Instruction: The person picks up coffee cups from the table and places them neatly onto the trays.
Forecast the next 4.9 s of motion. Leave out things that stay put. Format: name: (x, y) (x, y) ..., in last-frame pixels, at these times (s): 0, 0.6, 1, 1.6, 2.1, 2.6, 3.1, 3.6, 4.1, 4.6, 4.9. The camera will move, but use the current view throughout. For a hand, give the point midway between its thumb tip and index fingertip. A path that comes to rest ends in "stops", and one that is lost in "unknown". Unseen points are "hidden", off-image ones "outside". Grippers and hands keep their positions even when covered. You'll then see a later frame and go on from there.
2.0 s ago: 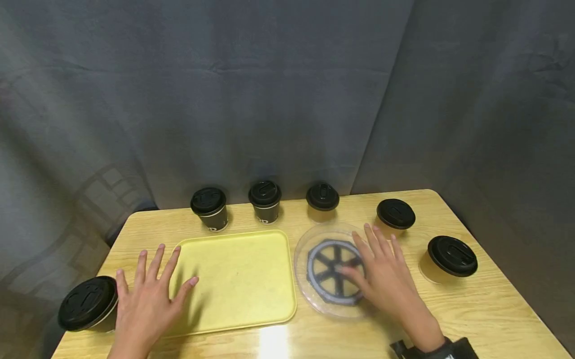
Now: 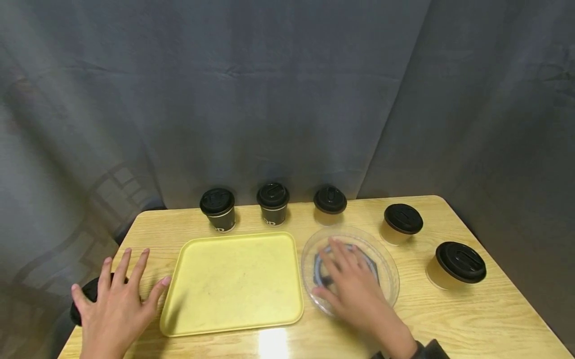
black paper coffee cup with black lid: (95, 302) (95, 302) (95, 302) (95, 302) (95, 302) (95, 302) (95, 302) (95, 302) (95, 302) (114, 299) (117, 299)
left hand: (156, 267) (141, 271) (133, 273) (129, 274) (130, 276) (133, 281) stops
right hand: (319, 272) (305, 280) (297, 285) (289, 294) (280, 303) (279, 309) (281, 315) (285, 325) (291, 324) (289, 324) (286, 326)

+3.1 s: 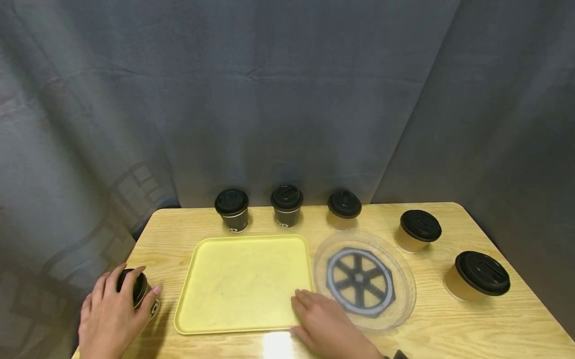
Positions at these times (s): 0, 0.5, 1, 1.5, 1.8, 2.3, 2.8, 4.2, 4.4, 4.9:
black paper coffee cup with black lid: (131, 293) (131, 293) (131, 293) (135, 294) (137, 294) (144, 287) (159, 270) (196, 249) (200, 247) (212, 244)
left hand: (150, 280) (150, 280) (149, 278) (144, 281) (145, 279) (149, 273) (163, 259) (202, 242) (208, 239) (222, 238)
right hand: (293, 318) (297, 329) (303, 328) (301, 328) (298, 330) (297, 330) (294, 330) (289, 336) stops

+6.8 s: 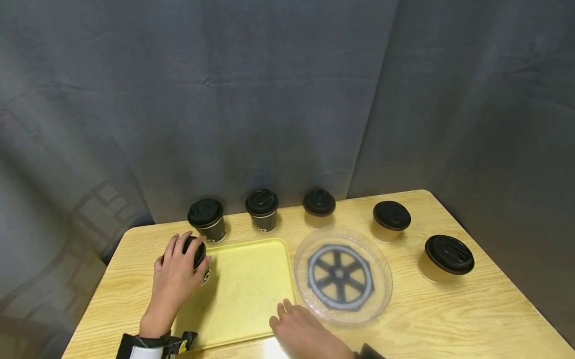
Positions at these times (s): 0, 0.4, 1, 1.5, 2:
left hand: (207, 250) (209, 246) (219, 219) (219, 214) (219, 212)

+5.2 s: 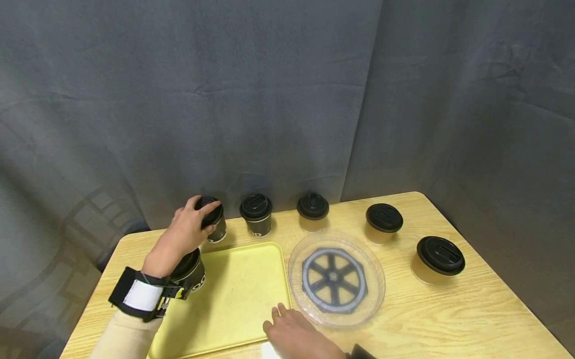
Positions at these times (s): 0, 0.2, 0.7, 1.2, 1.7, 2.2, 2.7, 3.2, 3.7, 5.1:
black paper coffee cup with black lid: (209, 218) (210, 220) (215, 225) (216, 236) (216, 251) (218, 265) (216, 284) (218, 293) stops
left hand: (217, 214) (219, 216) (222, 224) (225, 238) (225, 254) (227, 270) (226, 291) (227, 301) (230, 304) (208, 304)
right hand: (266, 353) (266, 354) (266, 353) (266, 353) (267, 352) (268, 345) (269, 345) (267, 347) (269, 345) (276, 342)

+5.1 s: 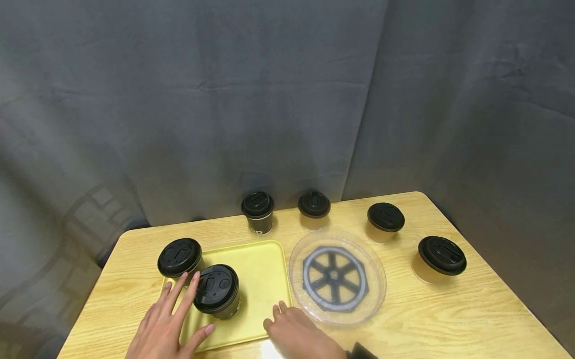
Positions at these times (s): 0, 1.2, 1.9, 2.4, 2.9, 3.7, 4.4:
left hand: (210, 301) (183, 318) (186, 335) unknown
right hand: (277, 339) (274, 340) (270, 345) (266, 349) (273, 341) (280, 333) (268, 285)

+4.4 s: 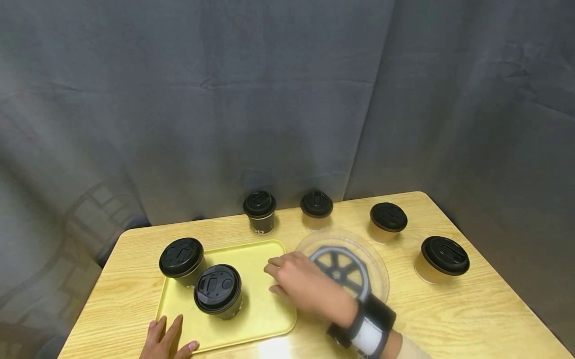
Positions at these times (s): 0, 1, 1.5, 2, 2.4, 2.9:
right hand: (272, 285) (262, 239) (257, 228) (256, 218) (252, 214) (248, 207)

